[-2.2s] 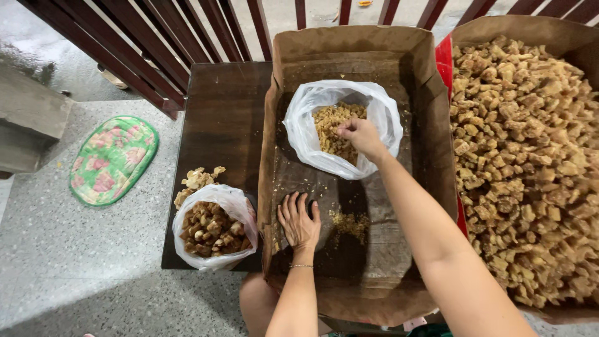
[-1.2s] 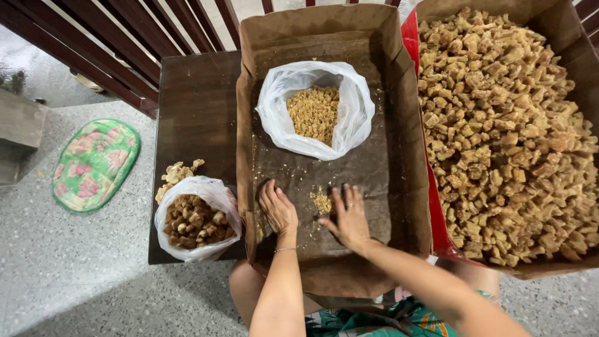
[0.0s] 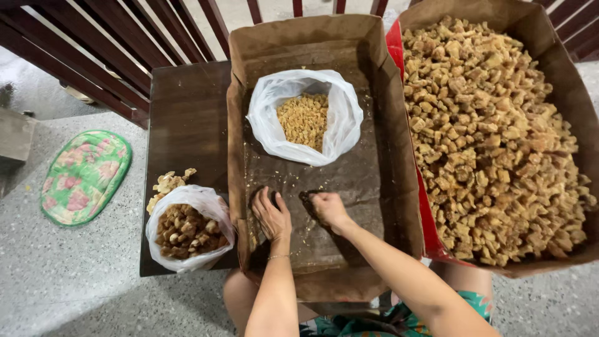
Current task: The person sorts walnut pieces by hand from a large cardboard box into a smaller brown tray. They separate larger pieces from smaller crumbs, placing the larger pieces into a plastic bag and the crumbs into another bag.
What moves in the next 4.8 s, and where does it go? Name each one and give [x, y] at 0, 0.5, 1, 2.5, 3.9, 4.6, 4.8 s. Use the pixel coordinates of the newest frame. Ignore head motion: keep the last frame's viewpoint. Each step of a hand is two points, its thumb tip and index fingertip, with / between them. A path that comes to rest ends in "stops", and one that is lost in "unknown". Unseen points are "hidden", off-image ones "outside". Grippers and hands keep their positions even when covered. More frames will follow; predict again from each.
small heap of walnut crumbs: [313, 201] [321, 211] [321, 211] [337, 217] [320, 225] [320, 225] [314, 236]
left hand: [278, 194]/[266, 187] [281, 193]/[268, 186] [282, 195]/[269, 187] [328, 209]/[324, 196] [302, 218]/[302, 212] [290, 218]/[282, 213] [289, 217]/[281, 212]
right hand: [315, 193]/[312, 197] [300, 93]/[304, 95] [312, 98]/[308, 93] [354, 195]/[352, 184] [335, 201]/[332, 191] [340, 209]/[330, 200] [324, 232]/[315, 218]

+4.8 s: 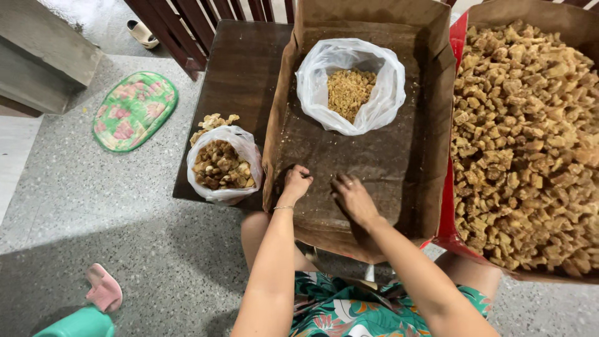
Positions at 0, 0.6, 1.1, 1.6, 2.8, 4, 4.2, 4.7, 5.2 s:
white plastic bag of crumbs: [351, 87] [351, 87] [351, 87] [348, 83] [349, 16] [235, 53] stops
brown paper-lined sorting tray: [359, 137] [359, 137] [359, 137] [359, 137] [359, 137] [355, 121] [371, 120] [365, 127] [364, 119]
left hand: [312, 178]/[305, 171] [313, 180]/[305, 171] [315, 181]/[307, 171] [323, 123]/[322, 121] [288, 12]/[291, 7] [281, 144]/[266, 124] [314, 143]/[296, 120] [284, 146]/[268, 132] [286, 145]/[279, 133]
right hand: [343, 193]/[338, 179] [353, 202]/[343, 189] [365, 128]/[361, 122] [370, 43]/[374, 41] outside [426, 136]/[439, 110] [440, 164]/[454, 143] [455, 169]/[465, 154] [459, 163]/[469, 151]

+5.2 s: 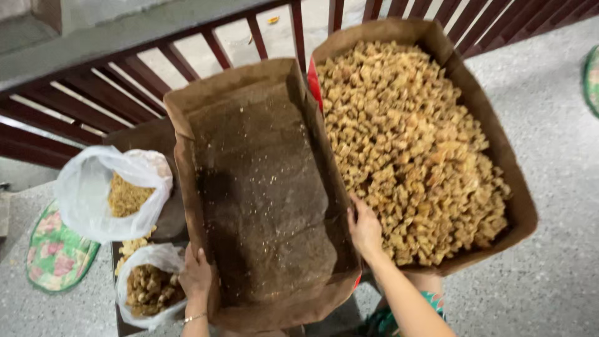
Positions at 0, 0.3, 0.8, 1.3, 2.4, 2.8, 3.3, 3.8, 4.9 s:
large box full of walnut pieces: [410, 152] [410, 152] [402, 155] [385, 155] [393, 159] [390, 162] [381, 165] [382, 170] [391, 172]
left hand: [201, 251]/[191, 242] [208, 252]/[188, 244] [298, 273]/[286, 256] [345, 225]/[334, 210] [335, 139]/[321, 129] [325, 134]/[314, 120] [324, 156]/[318, 162] [327, 187]/[318, 192] [334, 186]/[328, 195]
right hand: [350, 209]/[354, 194] [347, 215]/[353, 200] [409, 272]/[409, 259] [498, 270]/[491, 260] [465, 130]/[464, 107] [468, 128]/[467, 104] [464, 152]/[472, 138] [459, 145]/[468, 142] [465, 137]/[466, 142]

